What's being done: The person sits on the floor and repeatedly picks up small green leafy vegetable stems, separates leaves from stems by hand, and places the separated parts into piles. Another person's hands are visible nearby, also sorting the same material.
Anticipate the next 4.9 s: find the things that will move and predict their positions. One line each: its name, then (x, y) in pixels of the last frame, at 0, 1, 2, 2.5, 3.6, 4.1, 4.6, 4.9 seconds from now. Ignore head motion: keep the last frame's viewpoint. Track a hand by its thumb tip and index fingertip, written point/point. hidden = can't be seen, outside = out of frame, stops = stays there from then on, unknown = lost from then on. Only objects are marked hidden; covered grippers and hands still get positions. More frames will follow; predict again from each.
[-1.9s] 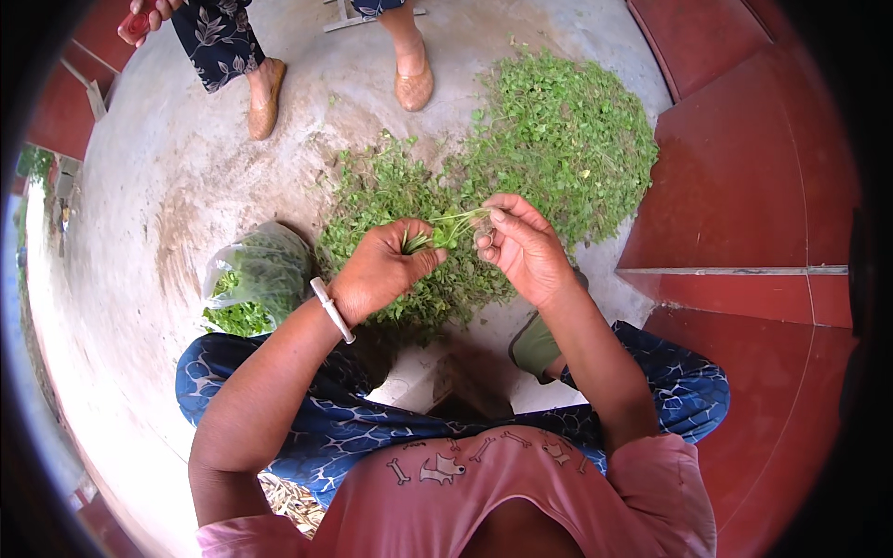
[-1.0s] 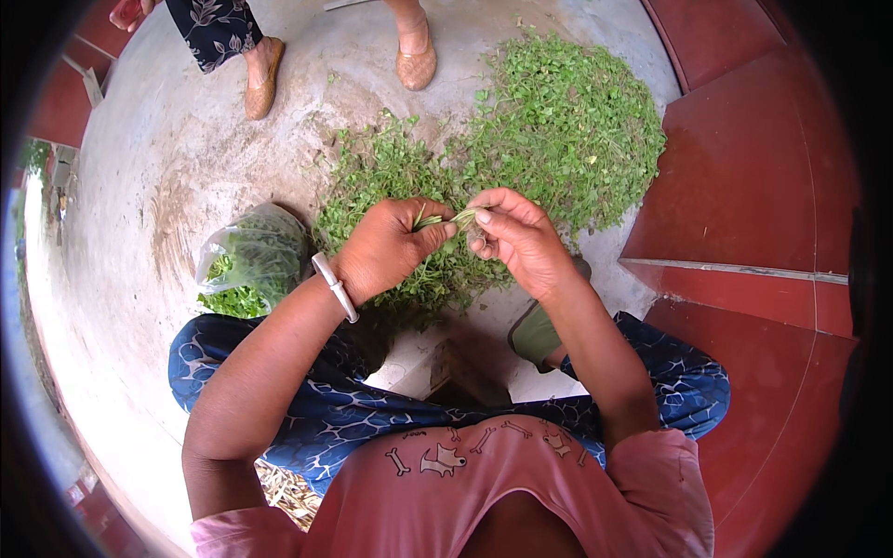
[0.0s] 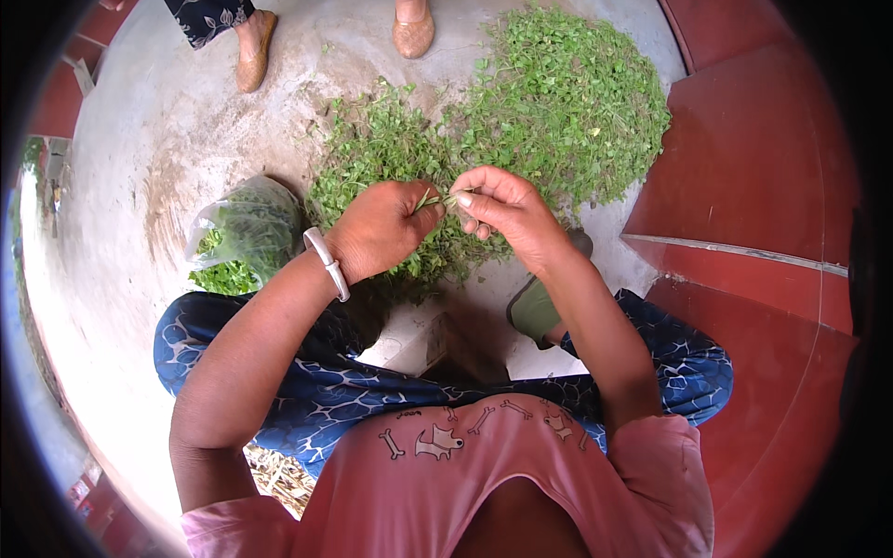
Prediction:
bunch of leafy green stems: (421, 205) (378, 171) (376, 156) (381, 154) (389, 158) stops
green leafy sprig: hidden hidden (486, 152) (510, 196) hidden hidden hidden hidden
green leafy sprig: hidden hidden hidden hidden hidden hidden (473, 214) (482, 182)
left hand: (437, 214)/(431, 209) (399, 129)/(407, 145) (422, 159)/(402, 166) (417, 156)/(402, 167) (423, 161)/(409, 168) (422, 168)/(407, 171) (416, 164)/(404, 168) (412, 162)/(413, 173)
right hand: (462, 196)/(454, 195) (435, 258)/(435, 228) (490, 160)/(492, 150) (521, 199)/(513, 206) (492, 261)/(492, 257) (487, 249)/(481, 244) (480, 218)/(481, 217) (492, 183)/(489, 186)

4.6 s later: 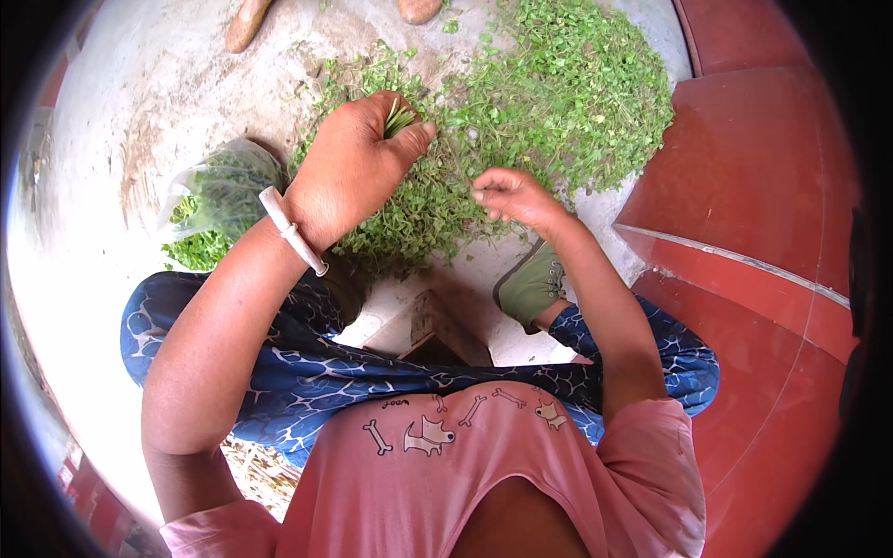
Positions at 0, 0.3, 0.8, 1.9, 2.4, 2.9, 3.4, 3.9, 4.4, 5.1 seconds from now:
bunch of leafy green stems: (396, 121) (391, 126) (413, 167) (389, 143) (380, 123) (401, 135) (425, 147) (426, 175) (375, 94) (361, 104)
green leafy sprig: (469, 190) (487, 157) (475, 162) (416, 251) hidden hidden hidden hidden hidden hidden
green leafy sprig: hidden hidden hidden hidden hidden (489, 131) (462, 170) (450, 186) hidden hidden
left hand: (423, 130)/(408, 133) (418, 128)/(415, 140) (450, 164)/(451, 172) (407, 135)/(409, 150) (408, 121)/(394, 132) (427, 138)/(417, 136) (453, 155)/(446, 142) (437, 185)/(432, 175) (409, 91)/(405, 113) (398, 95)/(393, 119)
right hand: (477, 194)/(476, 194) (498, 159)/(494, 161) (504, 149)/(488, 150) (421, 242)/(417, 247) (498, 150)/(507, 148) (521, 151)/(517, 150) (472, 187)/(473, 183) (456, 195)/(457, 193) (463, 221)/(456, 211) (484, 173)/(482, 174)

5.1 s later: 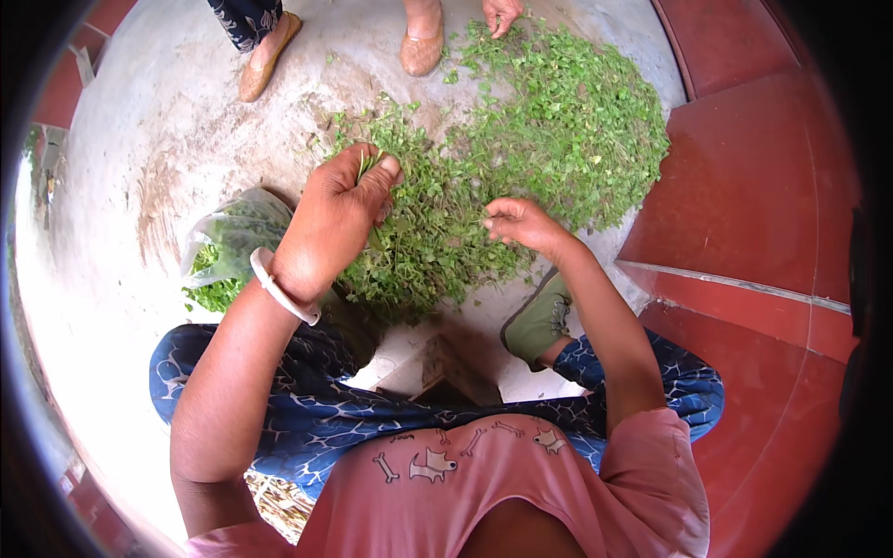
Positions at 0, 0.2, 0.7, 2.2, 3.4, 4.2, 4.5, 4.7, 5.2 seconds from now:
bunch of leafy green stems: (368, 170) (375, 173) (428, 210) (418, 218) (399, 216) (423, 228) (425, 240) (419, 245) (417, 239)
green leafy sprig: (477, 220) (487, 217) (479, 232) (438, 238) hidden hidden hidden hidden hidden
green leafy sprig: hidden hidden hidden hidden hidden (482, 195) (478, 200) (462, 206) (454, 209)
left hand: (401, 162)/(398, 182) (414, 180)/(401, 189) (453, 225)/(451, 209) (424, 227)/(412, 224) (431, 193)/(437, 197) (459, 235)/(452, 228) (465, 231)/(460, 228) (458, 218)/(455, 222) (443, 193)/(450, 203)
right hand: (486, 222)/(485, 222) (505, 215)/(502, 217) (497, 238)/(489, 244) (447, 238)/(439, 244) (531, 191)/(525, 192) (512, 187)/(503, 187) (504, 190)/(493, 192) (492, 207)/(479, 206) (477, 223)/(461, 212)

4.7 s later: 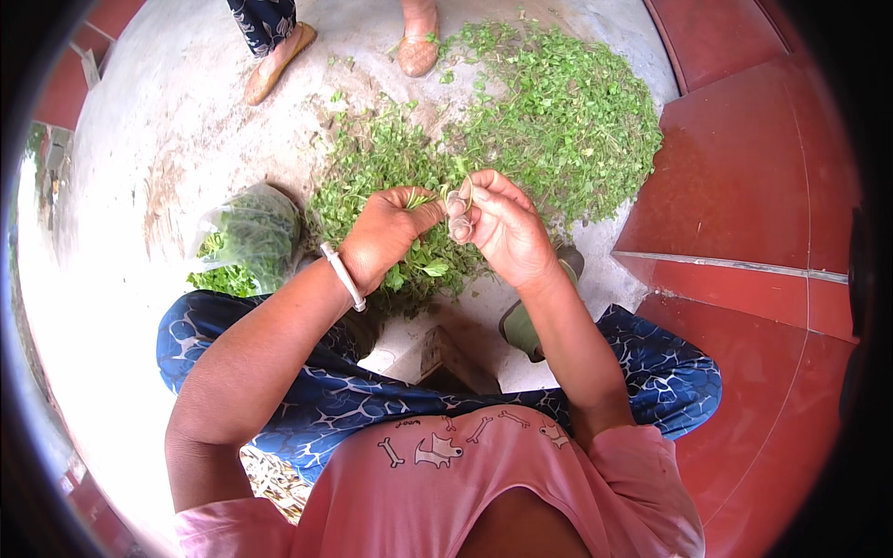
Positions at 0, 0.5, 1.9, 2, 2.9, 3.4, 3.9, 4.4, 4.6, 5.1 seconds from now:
bunch of leafy green stems: (416, 230) (413, 222) (380, 166) (382, 170) (420, 190) (424, 225) (413, 197) (440, 213) (430, 189) (376, 176)
green leafy sprig: hidden hidden hidden hidden (496, 214) (481, 196) (473, 203) (467, 226) (473, 221) (482, 203)
left hand: (452, 204)/(449, 209) (437, 180)/(444, 189) (400, 139)/(404, 154) (400, 132)/(403, 150) (452, 196)/(441, 196) (459, 217)/(456, 227) (453, 182)/(448, 184) (445, 218)/(438, 206) (441, 189)/(435, 190) (408, 122)/(414, 142)
right hand: (482, 192)/(471, 191) (470, 209)/(455, 199) (513, 230)/(521, 226) (513, 228)/(521, 221) (507, 200)/(502, 204) (511, 180)/(497, 176) (487, 189)/(475, 186) (472, 206)/(462, 208) (480, 198)/(470, 196) (511, 198)/(504, 190)

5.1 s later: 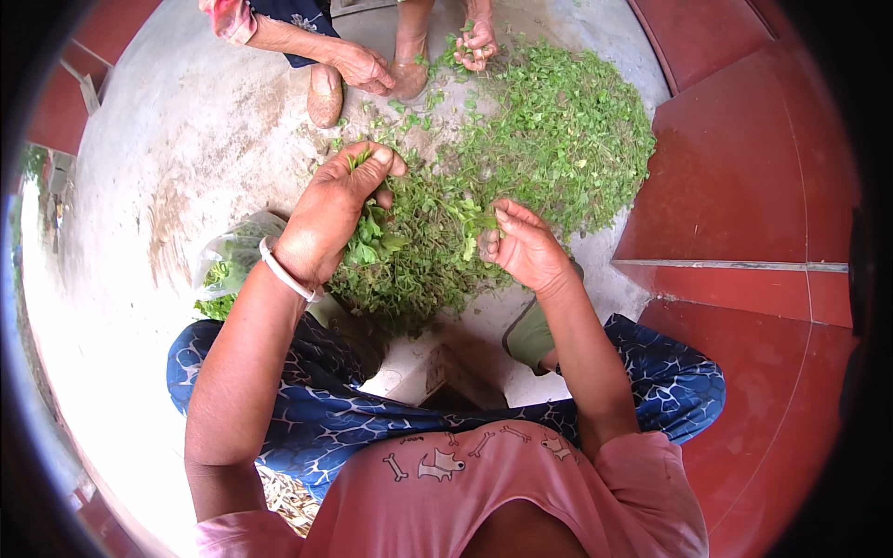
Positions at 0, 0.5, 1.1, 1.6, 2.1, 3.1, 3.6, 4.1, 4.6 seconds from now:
bunch of leafy green stems: (367, 206) (347, 198) (354, 208) (364, 193) (414, 210) (410, 236) (401, 228) (416, 238) (416, 238)
green leafy sprig: hidden hidden hidden (469, 228) (460, 236) (477, 246) (492, 206) (461, 196) (462, 200)
left hand: (394, 153)/(402, 171) (364, 148)/(378, 165) (376, 169)/(384, 189) (398, 190)/(390, 201) (442, 229)/(434, 214) (425, 214)/(429, 220) (422, 209)/(422, 218) (455, 246)/(449, 242) (454, 245)/(445, 247)
right hand: (503, 217)/(495, 210) (468, 287)/(468, 280) (478, 234)/(485, 223) (476, 227)/(479, 228) (480, 228)/(472, 228) (486, 209)/(473, 209) (504, 175)/(497, 173) (475, 156)/(470, 154) (478, 162)/(472, 164)

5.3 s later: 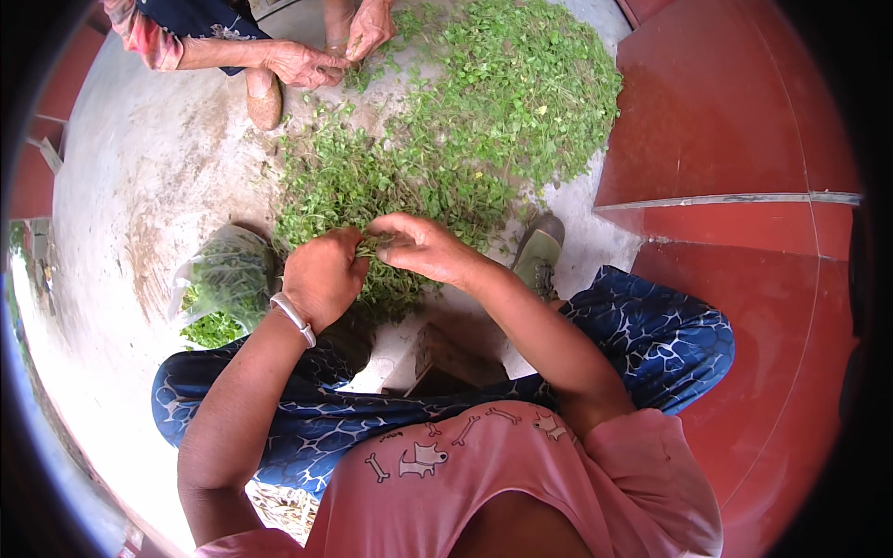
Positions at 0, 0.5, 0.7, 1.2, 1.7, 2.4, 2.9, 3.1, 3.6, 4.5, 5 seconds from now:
bunch of leafy green stems: (363, 247) (339, 224) (315, 200) (297, 201) (333, 213) (371, 203) (345, 212) (309, 223) (290, 211) (307, 200) (321, 203)
green leafy sprig: hidden hidden hidden hidden (418, 164) (401, 189) (401, 204) (420, 202) hidden hidden hidden
left hand: (356, 261)/(356, 242) (347, 231)/(345, 232) (338, 199)/(338, 204) (324, 191)/(324, 202) (358, 214)/(352, 210) (396, 208)/(390, 203) (368, 199)/(370, 199) (327, 176)/(337, 177) (305, 169)/(316, 179) (332, 192)/(336, 203) (351, 203)/(341, 208)
right hand: (381, 252)/(371, 236) (385, 261)/(380, 258) (423, 230)/(425, 223) (426, 157)/(439, 155) (438, 142)/(437, 145) (410, 177)/(406, 176) (413, 181)/(405, 180) (431, 183)/(425, 183) (433, 247)/(430, 225) (475, 172)/(475, 170) (478, 153)/(480, 142)

